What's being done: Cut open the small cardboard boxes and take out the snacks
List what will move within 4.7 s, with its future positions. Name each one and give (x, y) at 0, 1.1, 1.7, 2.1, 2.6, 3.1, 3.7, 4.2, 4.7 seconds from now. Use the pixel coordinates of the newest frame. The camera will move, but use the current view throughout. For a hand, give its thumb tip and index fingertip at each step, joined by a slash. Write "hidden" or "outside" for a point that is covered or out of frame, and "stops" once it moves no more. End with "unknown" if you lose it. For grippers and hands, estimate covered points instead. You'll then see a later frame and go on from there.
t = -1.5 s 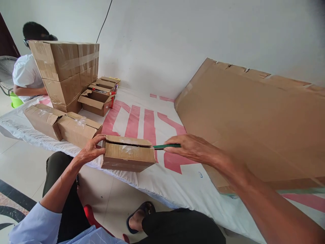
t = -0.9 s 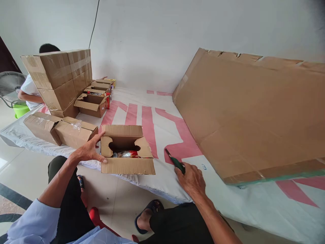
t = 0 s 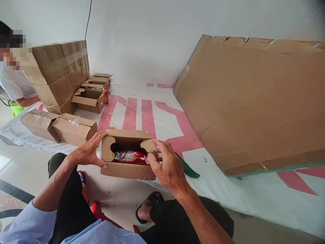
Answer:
small cardboard box: (128, 155) (132, 157) (130, 155) (129, 157) (129, 160) (131, 167) stops
red snack bag: (131, 157) (131, 157) (131, 157) (124, 158) (124, 152) (114, 159) (125, 134) (127, 136) (122, 117)
left hand: (108, 168)/(111, 133) (109, 148)/(110, 139) (108, 153)/(112, 138) (117, 167)/(113, 135) (117, 167)/(112, 133) (113, 137)/(116, 127) (122, 137)/(123, 126) (120, 126)/(120, 135) (116, 126)/(117, 129)
right hand: (151, 152)/(149, 140) (156, 143)/(155, 145) (140, 156)/(134, 154) (142, 158)/(139, 162) (148, 145)/(141, 146) (147, 135)/(132, 136) (135, 124)/(129, 123) (139, 115)/(134, 118) (127, 125)/(124, 121)

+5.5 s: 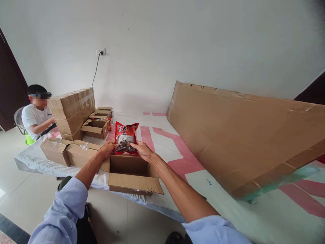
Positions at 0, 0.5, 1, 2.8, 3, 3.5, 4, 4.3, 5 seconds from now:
small cardboard box: (133, 174) (133, 174) (133, 174) (97, 135) (96, 136) (96, 136) (98, 134) (99, 131) (101, 126)
red snack bag: (125, 138) (125, 140) (129, 137) hidden hidden (114, 129) stops
small cardboard box: (84, 153) (84, 153) (84, 153) (84, 153) (84, 153) (84, 153) (126, 167) stops
left hand: (124, 144)/(120, 145) (124, 145)/(120, 147) (124, 152)/(122, 149) (85, 141)/(89, 143) (86, 143)/(89, 143) (95, 148)/(97, 145) (97, 142)/(98, 140) (98, 138)/(98, 136) (102, 134)/(101, 128)
right hand: (129, 144)/(129, 143) (127, 146)/(128, 145) (132, 145)/(132, 142) (104, 137)/(104, 135) (103, 137)/(104, 136) (134, 156)/(132, 153) (144, 172)/(141, 173) (145, 173)/(141, 173) (143, 170)/(142, 173)

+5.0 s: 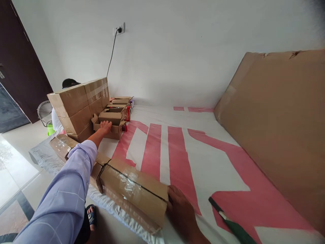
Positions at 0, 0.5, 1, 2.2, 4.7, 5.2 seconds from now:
small cardboard box: (134, 193) (132, 189) (130, 190) (146, 197) (145, 198) (149, 203)
left hand: (111, 133)/(111, 126) (107, 165)/(109, 153) (96, 181)/(106, 164) (116, 177)/(114, 176) (119, 183)/(122, 183) (118, 182)/(123, 179)
right hand: (163, 193)/(161, 197) (157, 195)/(154, 187) (149, 231)/(161, 180) (183, 231)/(172, 180) unknown

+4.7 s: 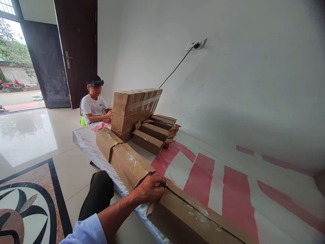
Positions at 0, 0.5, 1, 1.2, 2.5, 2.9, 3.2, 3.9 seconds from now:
green utility knife: hidden hidden hidden outside (225, 209) (238, 221) (254, 233) hidden
small cardboard box: (196, 220) (201, 227) (202, 226) (201, 226) (199, 225) (199, 225) stops
left hand: (163, 190)/(168, 192) (167, 188)/(172, 188) (169, 187)/(175, 187) (169, 187)/(175, 188) (170, 188)/(175, 188) (169, 188)/(173, 188) (168, 188)/(173, 187) (172, 193)/(176, 181)

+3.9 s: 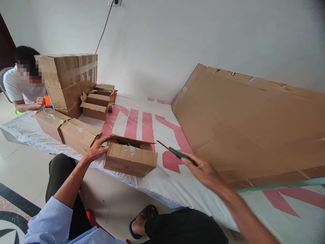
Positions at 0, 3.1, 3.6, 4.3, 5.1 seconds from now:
small cardboard box: (131, 157) (130, 166) (130, 165) (129, 158) (129, 158)
green drink carton: hidden hidden (132, 153) (139, 142) (137, 134)
left hand: (113, 147)/(115, 138) (117, 178)/(116, 142) (115, 172)/(115, 138) (119, 142)/(119, 130) (132, 136)/(125, 136)

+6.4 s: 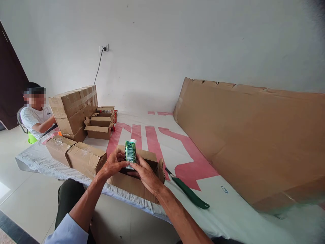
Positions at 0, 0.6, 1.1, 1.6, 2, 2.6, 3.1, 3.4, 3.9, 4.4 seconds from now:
small cardboard box: (136, 177) (136, 177) (136, 177) (136, 177) (134, 175) (132, 177) (151, 189) (162, 195) (163, 189) (163, 189)
green drink carton: (131, 153) (131, 155) (131, 156) (131, 156) (134, 154) (130, 152) (133, 151) (142, 153) (144, 150) (146, 150)
small cardboard box: (87, 159) (87, 159) (87, 159) (87, 159) (87, 159) (87, 159) (87, 159) (87, 159) (110, 168) (107, 171)
left hand: (132, 164)/(124, 157) (132, 163)/(125, 158) (132, 165)/(125, 159) (131, 164)/(126, 159) (129, 178)/(126, 162) (125, 187)/(115, 182) (135, 186)/(134, 175) (142, 184)/(141, 177) (134, 169)/(131, 161) (124, 173)/(128, 164)
right hand: (129, 162)/(127, 151) (129, 163)/(127, 153) (129, 163)/(127, 154) (130, 163)/(127, 154) (133, 160)/(131, 151) (130, 158)/(128, 151) (132, 159)/(131, 148) (142, 160)/(138, 150) (144, 158)/(140, 150) (146, 157)/(142, 148)

